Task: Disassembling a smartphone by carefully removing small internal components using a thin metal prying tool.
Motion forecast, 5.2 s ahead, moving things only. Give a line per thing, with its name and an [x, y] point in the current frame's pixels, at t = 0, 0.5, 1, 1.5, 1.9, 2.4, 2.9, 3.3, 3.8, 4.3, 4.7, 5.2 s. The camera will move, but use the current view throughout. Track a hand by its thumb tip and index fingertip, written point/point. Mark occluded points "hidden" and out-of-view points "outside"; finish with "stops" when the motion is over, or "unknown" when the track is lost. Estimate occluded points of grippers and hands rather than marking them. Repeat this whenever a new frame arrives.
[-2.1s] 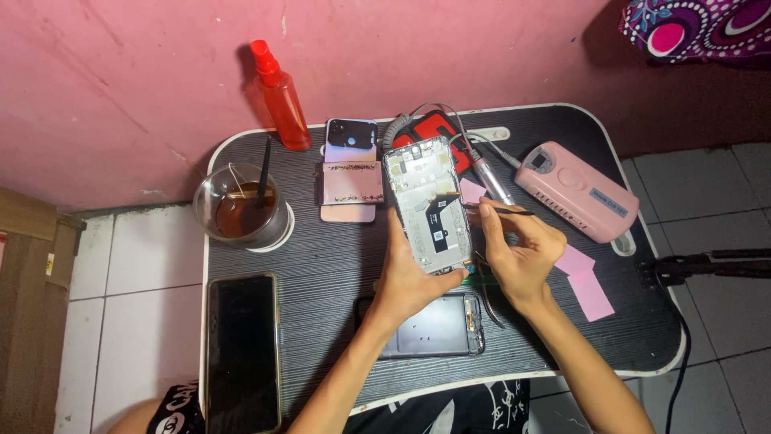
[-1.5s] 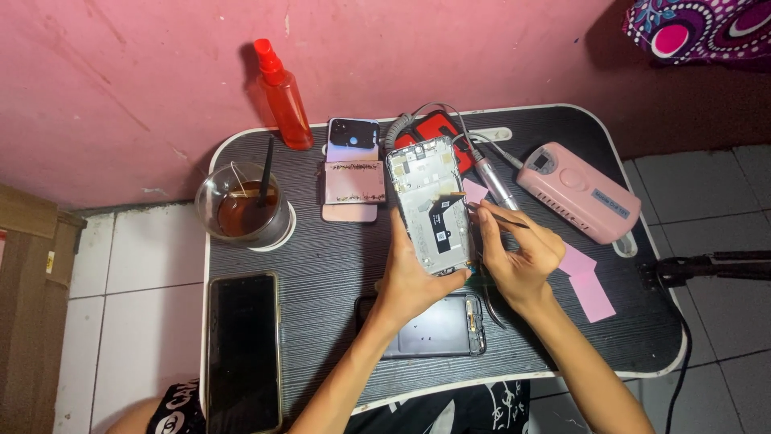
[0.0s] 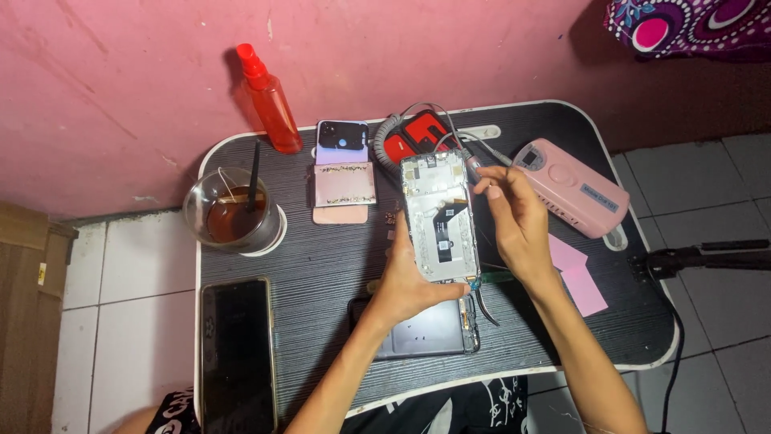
thin metal prying tool: [494, 183] [502, 208] [499, 204] [498, 206] [501, 195] [506, 198] [511, 198] [513, 198] [511, 182] [509, 197] [500, 206] [502, 208]
right hand: [495, 184]/[480, 169] [469, 199]/[464, 190] [475, 194]/[473, 188] [470, 192]/[466, 188] [464, 212]/[465, 193] [464, 212]/[466, 192] [472, 206]/[472, 193] [476, 208]/[477, 196] [504, 182]/[483, 163] [495, 190]/[496, 167] [487, 200]/[479, 194] [490, 200]/[483, 192]

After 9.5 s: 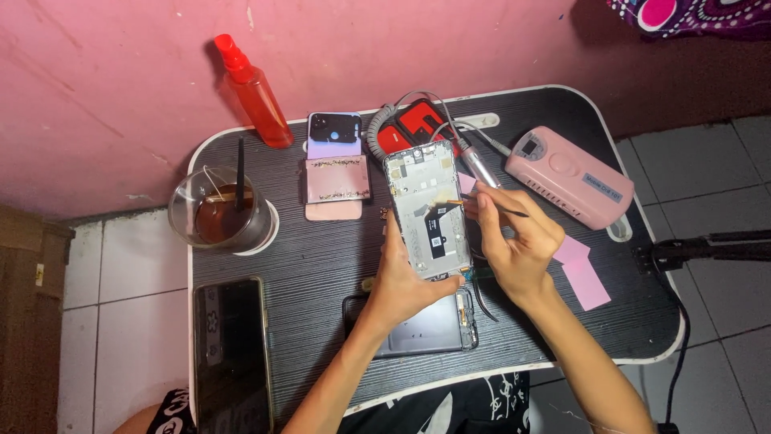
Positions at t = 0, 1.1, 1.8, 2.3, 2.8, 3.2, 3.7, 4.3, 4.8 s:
thin metal prying tool: [499, 210] [518, 201] [517, 202] [516, 202] [513, 204] [520, 203] [520, 206] [515, 210] [513, 212]
left hand: [453, 280]/[413, 201] [461, 281]/[422, 203] [466, 290]/[431, 214] [467, 292]/[436, 216] [465, 294]/[432, 217] stops
right hand: [481, 195]/[477, 184] [501, 187]/[494, 179] [497, 189]/[489, 181] [495, 188]/[489, 181] [495, 190]/[491, 183] [501, 187]/[492, 182] [501, 190]/[494, 184] stops

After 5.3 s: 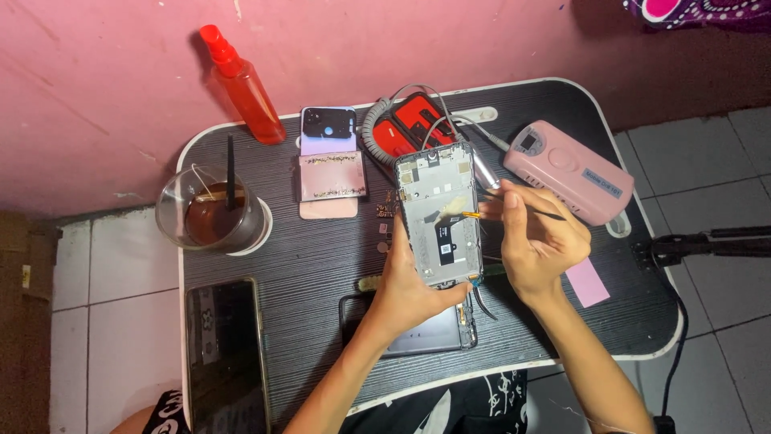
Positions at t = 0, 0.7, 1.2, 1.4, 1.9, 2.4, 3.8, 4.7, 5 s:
phone display frame with flex cable: [438, 216] [436, 216] [436, 217] [440, 217] [442, 218] [445, 222] [455, 227] stops
thin metal prying tool: [526, 209] [517, 212] [520, 203] [535, 205] [529, 205] [560, 186] [538, 197] stops
left hand: [466, 294]/[430, 212] [450, 290]/[423, 221] [456, 291]/[424, 222] [461, 294]/[431, 223] [451, 293]/[421, 227] [460, 293]/[427, 223] [473, 298]/[418, 220] [468, 302]/[421, 221] [471, 296]/[417, 219]
right hand: [509, 189]/[502, 184] [502, 192]/[497, 184] [500, 186]/[493, 182] [513, 189]/[503, 183] [507, 187]/[501, 182] [560, 174]/[526, 158] [489, 195]/[493, 184] stops

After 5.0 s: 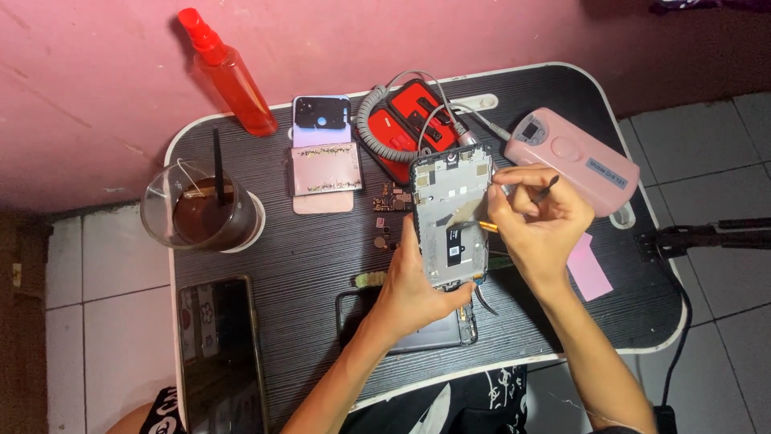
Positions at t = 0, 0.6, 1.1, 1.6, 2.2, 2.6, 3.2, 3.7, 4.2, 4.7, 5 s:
thin metal prying tool: [541, 193] [529, 213] [544, 193] [545, 190] [545, 184] [547, 186] [552, 200] [553, 200] [553, 202] [556, 204] [551, 175]
left hand: [473, 290]/[416, 211] [470, 291]/[418, 213] [464, 290]/[428, 215] [462, 291]/[431, 226] [467, 289]/[432, 228] [468, 287]/[429, 227] [466, 288]/[431, 228] [468, 288]/[434, 226] [466, 291]/[435, 222] [465, 293]/[436, 218] [466, 291]/[437, 214]
right hand: [488, 187]/[497, 177] [488, 184]/[491, 186] [486, 187]/[495, 186] [488, 191]/[499, 185] [494, 189]/[503, 194] [494, 188]/[502, 198] [498, 194]/[504, 195] [498, 192]/[505, 194] [495, 195]/[501, 191] [495, 192]/[505, 192] [522, 175]/[506, 157]

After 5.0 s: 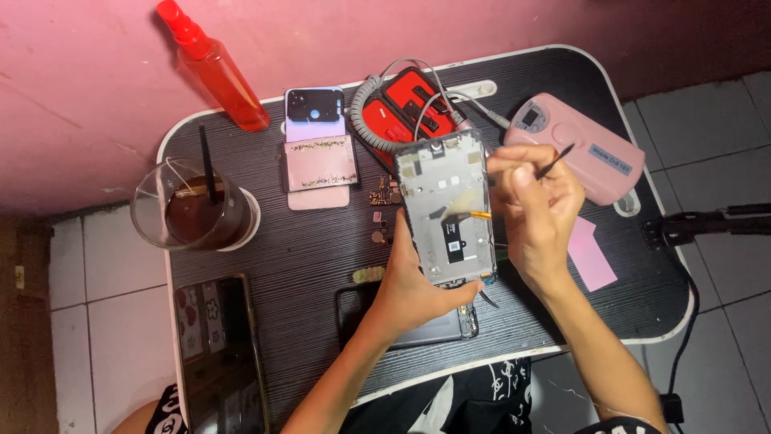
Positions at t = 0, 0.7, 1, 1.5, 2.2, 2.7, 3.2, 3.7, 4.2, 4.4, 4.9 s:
phone display frame with flex cable: [445, 210] [431, 199] [431, 198] [431, 200] [424, 196] [427, 198] stops
thin metal prying tool: [551, 165] [527, 170] [531, 181] [529, 194] [530, 184] [527, 195] [527, 180] [518, 203] [535, 185] [536, 173] [514, 210]
left hand: [465, 286]/[434, 208] [469, 281]/[428, 198] [468, 282]/[428, 201] [467, 282]/[431, 203] [464, 274]/[419, 189] [465, 278]/[424, 198] stops
right hand: [520, 166]/[503, 147] [461, 191]/[473, 171] [465, 189]/[476, 171] [459, 190]/[471, 181] [457, 188]/[467, 178] [463, 185]/[469, 184] [465, 186]/[474, 175] [463, 183]/[467, 179] [466, 180]/[473, 176] [467, 182]/[475, 175] [460, 181]/[462, 181]

